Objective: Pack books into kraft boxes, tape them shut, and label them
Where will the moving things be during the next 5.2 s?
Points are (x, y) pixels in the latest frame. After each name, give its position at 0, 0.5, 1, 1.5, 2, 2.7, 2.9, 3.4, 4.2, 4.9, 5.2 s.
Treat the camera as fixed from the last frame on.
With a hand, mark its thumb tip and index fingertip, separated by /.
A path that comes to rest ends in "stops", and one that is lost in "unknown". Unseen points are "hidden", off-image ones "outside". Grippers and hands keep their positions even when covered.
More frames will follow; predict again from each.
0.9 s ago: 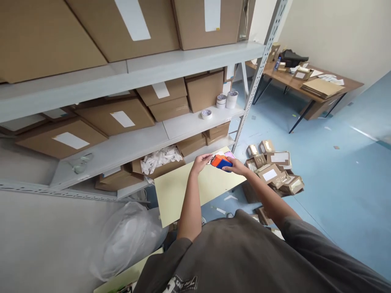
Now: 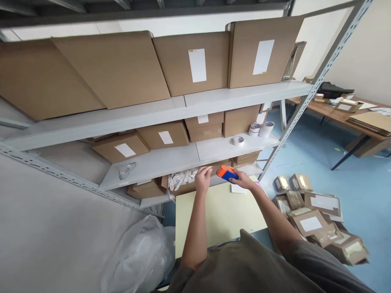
orange and blue tape dispenser: (227, 173) (219, 148) (221, 148) stops
blue illustrated children's book: hidden hidden outside outside outside outside outside outside outside (182, 214) (222, 186)
left hand: (210, 169)/(211, 167) (207, 173)/(196, 164) (207, 175)/(202, 170) (205, 205)/(201, 197) (186, 240)/(180, 234) outside outside outside outside (182, 242)/(171, 220) (215, 206)/(210, 188)
right hand: (229, 179)/(230, 176) (223, 152)/(222, 147) (223, 154)/(221, 146) (223, 189)/(218, 185) (201, 207)/(195, 201) outside outside outside outside (203, 221)/(191, 202) (238, 198)/(230, 180)

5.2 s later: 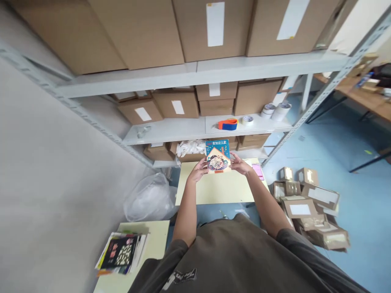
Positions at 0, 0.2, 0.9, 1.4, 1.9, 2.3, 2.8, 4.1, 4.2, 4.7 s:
blue illustrated children's book: (218, 155) (222, 153) (205, 151) (210, 155) (216, 147) (216, 150) (204, 166) (185, 168) stops
left hand: (209, 170)/(208, 156) (212, 166)/(212, 154) (200, 159)/(200, 148) (199, 163)/(200, 151) (217, 158)/(210, 144) (209, 160)/(206, 147) (198, 172)/(196, 164) unknown
right hand: (230, 166)/(226, 152) (233, 165)/(231, 151) (209, 162)/(213, 150) (215, 166)/(216, 153) (219, 162)/(220, 149) (225, 160)/(226, 149) (210, 171)/(211, 166) (190, 171)/(194, 169) (193, 169)/(196, 166) (227, 158)/(228, 154)

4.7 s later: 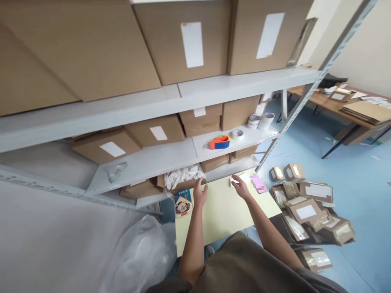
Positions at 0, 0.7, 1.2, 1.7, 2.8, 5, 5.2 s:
orange and blue tape dispenser: (219, 143) (219, 142) (227, 153) (251, 194) (260, 205) stops
translucent white wrapping sheet: hidden hidden hidden hidden hidden (128, 282) outside
left hand: (206, 184)/(203, 177) (209, 182)/(205, 174) (202, 188)/(201, 180) (221, 200)/(222, 192) (209, 227)/(205, 217) unknown
right hand: (231, 182)/(230, 175) (224, 146)/(220, 142) (232, 159)/(229, 155) (255, 200)/(253, 197) (223, 204)/(217, 194) (137, 271)/(139, 262) (122, 292)/(125, 283)

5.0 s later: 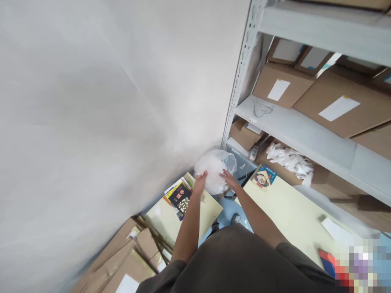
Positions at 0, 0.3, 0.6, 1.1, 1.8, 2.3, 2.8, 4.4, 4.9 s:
blue illustrated children's book: (263, 177) (263, 177) (263, 177) (263, 177) (263, 177) (263, 177) (263, 177) (264, 175) (255, 169)
translucent white wrapping sheet: (211, 173) (212, 172) (226, 174) (273, 187) (294, 217) (280, 214) (273, 212) (278, 217) (278, 217)
right hand: (220, 175)/(220, 171) (220, 179)/(219, 175) (241, 179)/(242, 177) (298, 212)/(297, 207) (330, 262)/(330, 262) (316, 240)/(319, 245) (303, 234)/(309, 235) (268, 188)/(271, 183) (257, 179)/(262, 173)

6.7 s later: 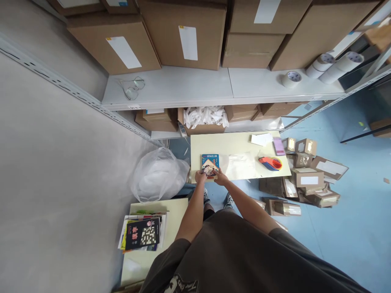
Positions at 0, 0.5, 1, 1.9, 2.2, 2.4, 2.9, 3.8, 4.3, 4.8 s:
blue illustrated children's book: (210, 167) (211, 166) (219, 160) (228, 164) (228, 164) (229, 164) (237, 158) (228, 157) (198, 143) (203, 147)
translucent white wrapping sheet: (227, 166) (228, 166) (234, 164) (238, 163) (236, 163) (236, 163) (238, 159) (228, 157) (198, 144) (203, 147)
left hand: (205, 173)/(204, 172) (205, 174)/(205, 171) (221, 174)/(220, 170) (238, 182)/(239, 177) (226, 171)/(225, 169) (225, 169)/(224, 169) (241, 166)/(236, 162) (223, 162)/(222, 161) unknown
right hand: (215, 181)/(214, 169) (215, 180)/(214, 169) (218, 165)/(219, 166) (233, 172)/(231, 168) (233, 167)/(232, 165) (234, 164)/(233, 165) (246, 160)/(241, 159) (236, 158)/(233, 157) (204, 144)/(202, 143) (208, 144)/(206, 143)

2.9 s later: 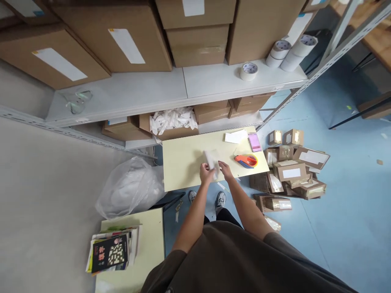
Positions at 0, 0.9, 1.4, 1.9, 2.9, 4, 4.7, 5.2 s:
blue illustrated children's book: (211, 161) (202, 160) (169, 150) (174, 153) (174, 153) (174, 153) (174, 153) hidden
translucent white wrapping sheet: (212, 161) (202, 160) (169, 150) (174, 153) (174, 153) (174, 153) (174, 153) hidden
flattened kraft box with white labels: hidden hidden hidden hidden outside outside outside (156, 179)
left hand: (214, 168)/(209, 165) (195, 167)/(196, 165) unknown
right hand: (218, 162)/(216, 161) (208, 161)/(208, 160) (172, 151)/(173, 150) (174, 151)/(175, 150) outside/(131, 287) outside outside/(122, 281) (197, 167)/(190, 151)

